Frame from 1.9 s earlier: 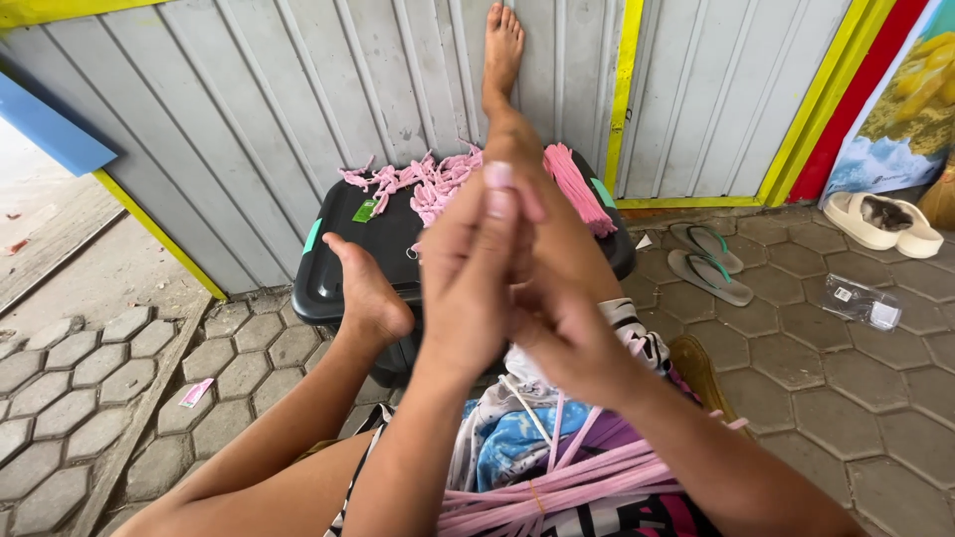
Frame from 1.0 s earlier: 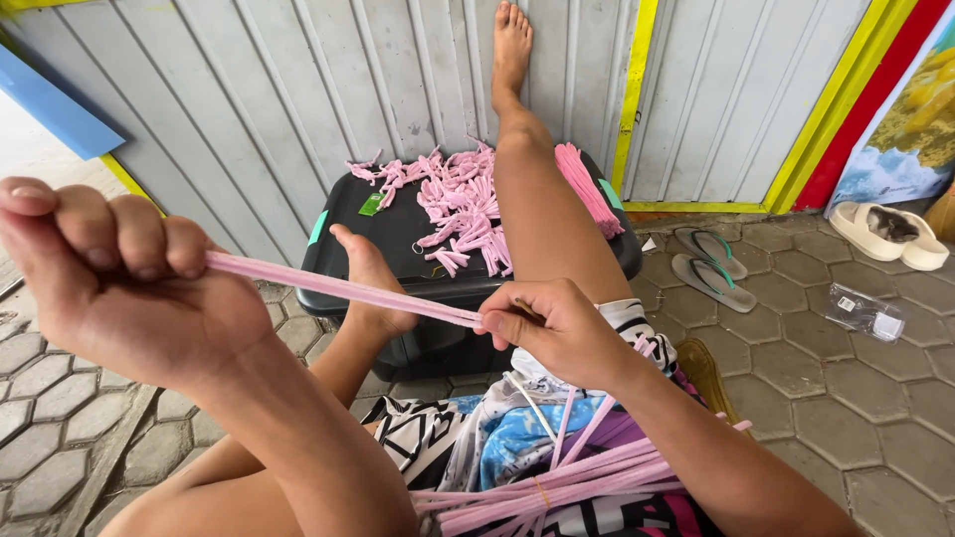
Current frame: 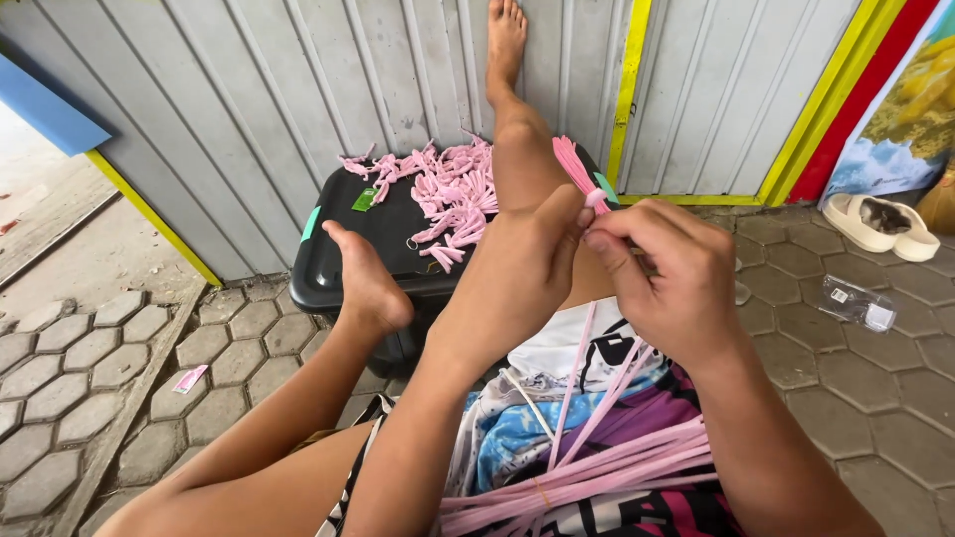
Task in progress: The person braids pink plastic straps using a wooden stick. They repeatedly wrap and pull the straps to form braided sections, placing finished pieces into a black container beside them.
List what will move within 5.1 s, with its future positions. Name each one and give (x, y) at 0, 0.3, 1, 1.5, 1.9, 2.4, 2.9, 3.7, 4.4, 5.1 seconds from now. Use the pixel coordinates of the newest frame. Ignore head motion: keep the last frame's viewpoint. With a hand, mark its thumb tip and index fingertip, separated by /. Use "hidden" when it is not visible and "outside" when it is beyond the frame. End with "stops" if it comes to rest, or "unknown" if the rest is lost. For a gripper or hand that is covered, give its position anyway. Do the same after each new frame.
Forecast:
folded pink pipe cleaner piece: (595, 201) (597, 203) (614, 221) (619, 240) (580, 305) (472, 143) (586, 220) (384, 250) (510, 279) (545, 295)
thin wooden stick: hidden hidden (693, 246) (698, 248) (702, 259) (590, 253) hidden hidden (582, 271) (621, 271)
left hand: (580, 218)/(564, 240) (590, 207)/(589, 225) (612, 229)/(590, 269) (620, 256)/(602, 304) (617, 261)/(639, 306) (471, 162)/(508, 192) (569, 248)/(603, 258) (253, 186)/(295, 214) (492, 251)/(528, 267) (542, 310)/(529, 354)
right hand: (592, 229)/(596, 239) (606, 252)/(602, 237) (635, 228)/(635, 238) (628, 239)/(628, 226) (632, 242)/(626, 237) (590, 214)/(554, 222) (554, 250)/(536, 233) (547, 262)/(539, 252) (551, 280)/(559, 288) (558, 304)/(555, 291)

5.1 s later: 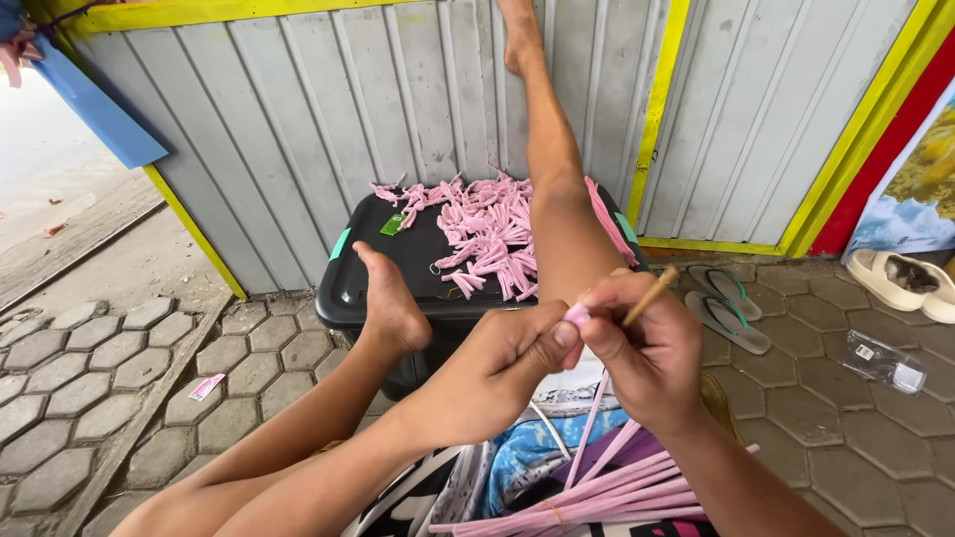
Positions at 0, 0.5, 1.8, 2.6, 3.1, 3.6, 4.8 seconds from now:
folded pink pipe cleaner piece: (576, 315) (572, 317) (516, 410) hidden hidden (284, 324) (508, 266)
thin wooden stick: (649, 297) hidden (521, 308) (475, 398) (571, 350) (532, 337) (627, 305)
single pink pipe cleaner: hidden hidden hidden (579, 432) (582, 428) (567, 423) (575, 380)
left hand: (574, 327)/(558, 370) (564, 322)/(548, 343) (507, 440)/(530, 399) unknown
right hand: (588, 324)/(585, 313) (587, 325)/(578, 311) (545, 329)/(531, 329) (522, 406)/(516, 402) (592, 368)/(591, 368) (560, 360)/(559, 364) (561, 314)/(556, 310)

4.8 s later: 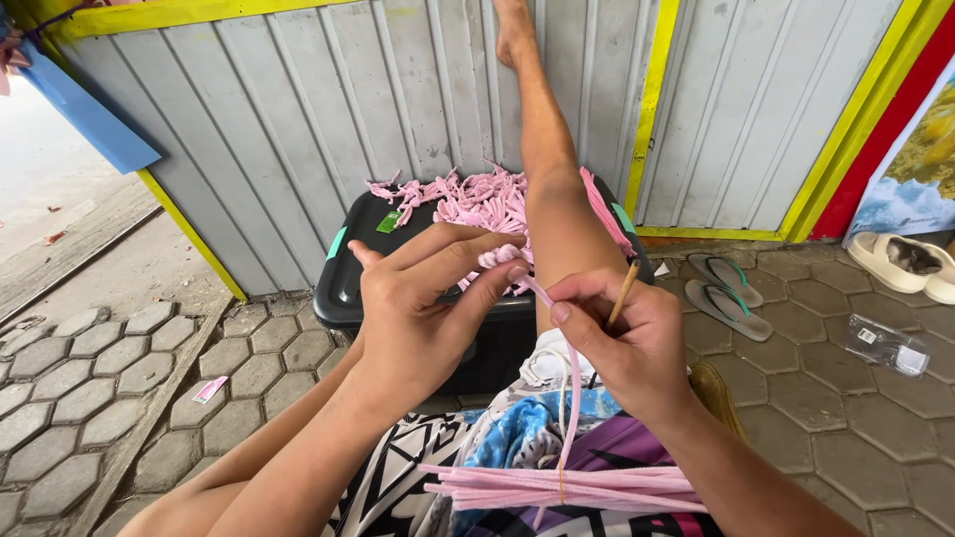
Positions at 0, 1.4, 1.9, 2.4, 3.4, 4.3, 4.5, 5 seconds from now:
folded pink pipe cleaner piece: (498, 260) (548, 306) (550, 289) (584, 306) (527, 262) (459, 205) (335, 153) (349, 189)
thin wooden stick: (622, 295) (643, 288) (618, 341) (667, 355) (613, 353) (552, 357) (541, 357) (564, 333)
single pink pipe cleaner: (571, 373) (571, 377) (560, 407) (575, 397) (549, 292) (496, 249) (435, 259) (435, 239)
bundle of pink pipe cleaners: (575, 486) (575, 486) (575, 486) (575, 486) (599, 415) (578, 375) (553, 393) (553, 387)
left hand: (514, 264)/(516, 252) (471, 273)/(488, 273) (465, 301)/(497, 314) (346, 235)/(425, 248) (516, 265)/(530, 273) (467, 215)/(473, 194) (336, 164)/(362, 142) (328, 158)/(372, 135)
right hand: (555, 306)/(551, 302) (558, 298)/(559, 285) (568, 329)/(542, 325) (592, 321)/(555, 318) (559, 305)/(556, 304) (537, 321)/(522, 304) (515, 368)/(504, 363) (521, 327)/(514, 346)

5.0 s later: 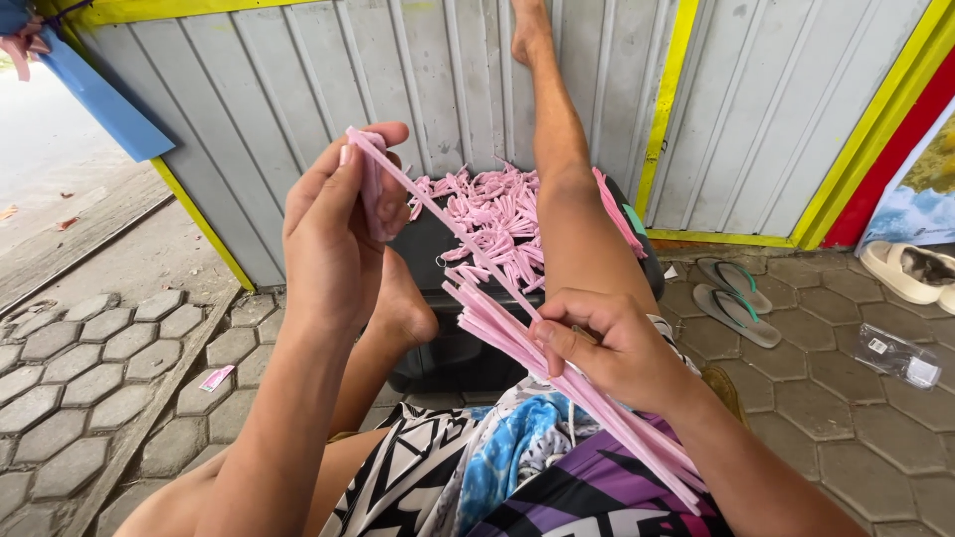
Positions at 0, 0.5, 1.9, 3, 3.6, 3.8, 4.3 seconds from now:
folded pink pipe cleaner piece: (372, 182) (332, 167) (467, 221) (530, 260) (520, 255) (374, 213) (233, 192)
thin wooden stick: (579, 333) (577, 341) (631, 324) (621, 362) (553, 390) (537, 397) (564, 308)
single pink pipe cleaner: (455, 234) (444, 234) (538, 279) (551, 302) (537, 281) (419, 260) (314, 192)
bundle of pink pipe cleaners: (575, 385) (573, 384) (567, 391) (575, 403) (580, 409) (572, 438) (583, 463)
left hand: (353, 150)/(396, 129) (315, 139)/(362, 118) (463, 216)/(490, 223) (525, 254)/(557, 254) (526, 253)/(556, 247) (359, 185)/(403, 184) (176, 137)/(233, 116)
right hand: (537, 325)/(528, 343) (533, 332)/(528, 351) (566, 319)/(543, 323) (557, 334)/(567, 382) (531, 351)/(522, 351) (513, 426)/(521, 419) (536, 342)/(516, 306)

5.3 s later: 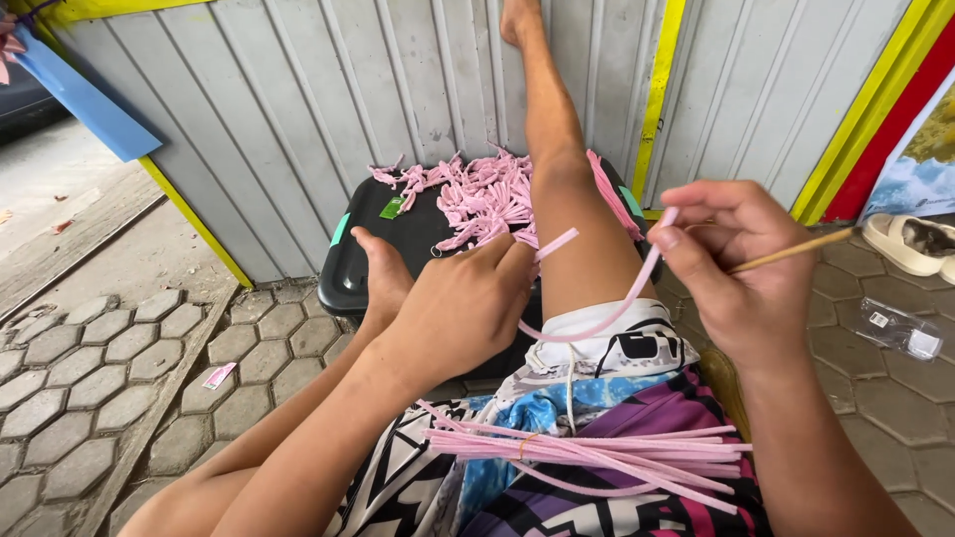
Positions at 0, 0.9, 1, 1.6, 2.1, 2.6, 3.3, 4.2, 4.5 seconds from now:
folded pink pipe cleaner piece: hidden hidden hidden hidden hidden hidden hidden (594, 376) (473, 332)
thin wooden stick: (783, 254) (724, 275) (717, 277) (887, 274) (804, 258) (629, 366) hidden (738, 473) (816, 399)
single pink pipe cleaner: (589, 331) (584, 348) (576, 340) (640, 242) (568, 178) (688, 254) (696, 248) (825, 336) (711, 286)
left hand: (523, 277)/(506, 284) (552, 296)/(533, 300) (560, 296)/(540, 292) (557, 288)/(544, 272) (502, 253)/(487, 273) (572, 304)/(544, 319) (588, 328)/(578, 329) (607, 386)/(612, 366) (630, 380)/(607, 349)
right hand: (663, 229)/(671, 200) (606, 272)/(612, 270) (613, 265)/(620, 266) (773, 204)/(781, 205) (691, 208)/(707, 186) (593, 284)/(581, 272) (609, 323)/(626, 349) (639, 374)/(634, 364) (640, 349)/(633, 363)

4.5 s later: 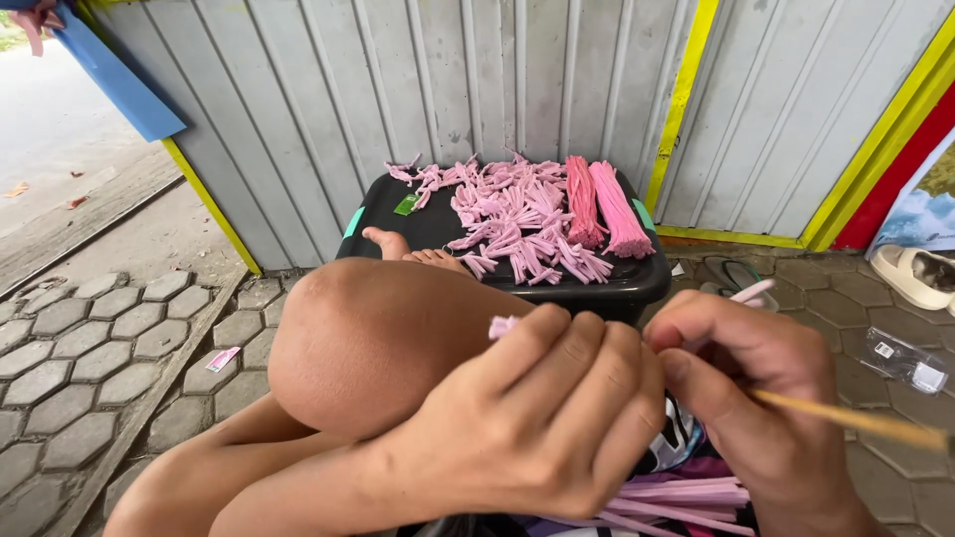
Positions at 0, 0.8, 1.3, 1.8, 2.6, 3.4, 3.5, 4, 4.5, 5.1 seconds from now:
folded pink pipe cleaner piece: (504, 327) (528, 314) (542, 306) (534, 319) hidden hidden hidden hidden hidden hidden
thin wooden stick: (836, 415) (692, 401) (679, 391) hidden hidden (744, 238) (726, 234) (727, 284) (693, 325) (662, 362)
single pink pipe cleaner: (739, 298) (715, 276) (632, 221) (743, 207) (729, 280) (570, 184) (579, 175) (610, 209) (615, 274) (641, 269)
left hand: (658, 383)/(633, 352) (576, 333)/(583, 337) (596, 310)/(591, 309) (603, 320)/(603, 305) (615, 332)/(598, 332) (555, 289)/(545, 300) (551, 281)/(539, 300) (574, 300)/(559, 326) (421, 245)/(471, 237) (580, 331)/(548, 341)
right hand: (663, 356)/(652, 369) (627, 348)/(619, 342) (590, 355)/(578, 377) (758, 288)/(691, 265) (663, 339)/(668, 333) (626, 340)/(611, 351) (627, 317)/(619, 331) (638, 286)/(631, 285) (593, 313)/(606, 313) (619, 292)/(629, 293)

